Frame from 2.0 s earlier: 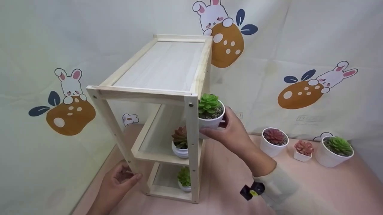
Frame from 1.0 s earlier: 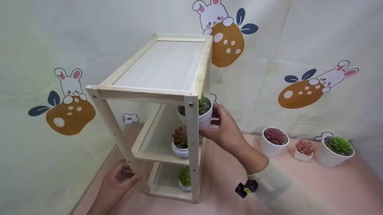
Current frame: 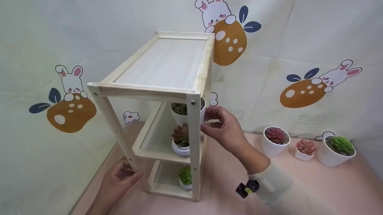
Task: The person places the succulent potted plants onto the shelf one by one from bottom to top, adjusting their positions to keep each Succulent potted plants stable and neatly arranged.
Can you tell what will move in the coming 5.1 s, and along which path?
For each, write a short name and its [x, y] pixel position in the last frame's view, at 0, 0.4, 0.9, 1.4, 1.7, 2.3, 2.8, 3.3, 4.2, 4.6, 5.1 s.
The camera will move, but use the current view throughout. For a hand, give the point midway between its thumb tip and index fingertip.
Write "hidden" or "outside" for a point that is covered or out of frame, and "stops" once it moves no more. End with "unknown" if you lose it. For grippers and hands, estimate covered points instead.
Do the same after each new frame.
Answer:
right hand: [199, 120] [199, 123] [197, 125] [198, 126] [202, 127] [233, 123] [274, 124] [308, 129] [353, 138] [353, 143] [345, 148]

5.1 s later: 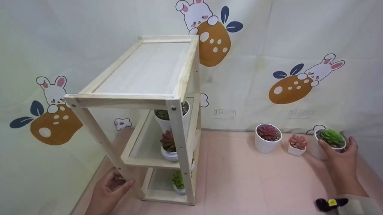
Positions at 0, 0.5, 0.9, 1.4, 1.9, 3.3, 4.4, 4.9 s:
green succulent in round white pot: [327, 143] [328, 143] [328, 144] [328, 143] [330, 144] [331, 136] [320, 131] [313, 131]
right hand: [336, 140] [328, 142] [327, 143] [327, 143] [327, 143] [329, 138] [316, 130] [309, 130]

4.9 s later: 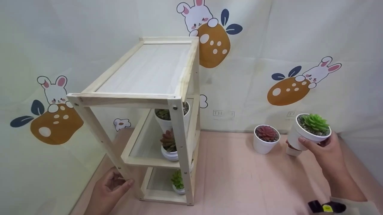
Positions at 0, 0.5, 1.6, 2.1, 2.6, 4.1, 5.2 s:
green succulent in round white pot: [309, 131] [301, 133] [279, 135] [268, 131] [254, 125] [215, 104] [204, 98]
right hand: [307, 131] [298, 133] [277, 137] [266, 132] [252, 126] [213, 105] [201, 99]

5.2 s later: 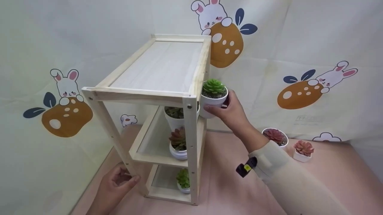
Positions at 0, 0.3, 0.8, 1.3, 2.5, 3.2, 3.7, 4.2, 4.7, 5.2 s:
green succulent in round white pot: [213, 98] [211, 96] [209, 95] [208, 94] [204, 93] [203, 92] hidden hidden hidden hidden
right hand: [210, 99] [208, 99] [205, 98] [204, 98] [199, 102] [199, 106] [199, 107] [199, 107] [197, 109] [201, 112]

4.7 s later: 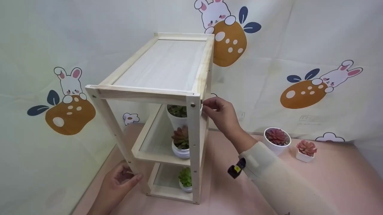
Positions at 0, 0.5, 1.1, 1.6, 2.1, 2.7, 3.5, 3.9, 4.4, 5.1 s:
right hand: [200, 108] [203, 111] [246, 126] [290, 134] [314, 139] [316, 148] [305, 152] stops

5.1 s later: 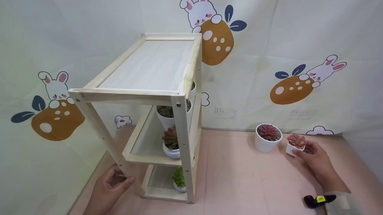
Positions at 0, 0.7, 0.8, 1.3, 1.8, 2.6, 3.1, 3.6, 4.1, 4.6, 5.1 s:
pink succulent in small square white pot: [296, 145] [295, 141] [295, 140] [294, 136] [288, 126] [251, 81] [213, 52] [175, 47] [161, 51] [157, 57] [157, 57]
right hand: [294, 146] [291, 143] [291, 142] [292, 136] [284, 126] [249, 82] [216, 57] [180, 54] [167, 57] [164, 61] [164, 62]

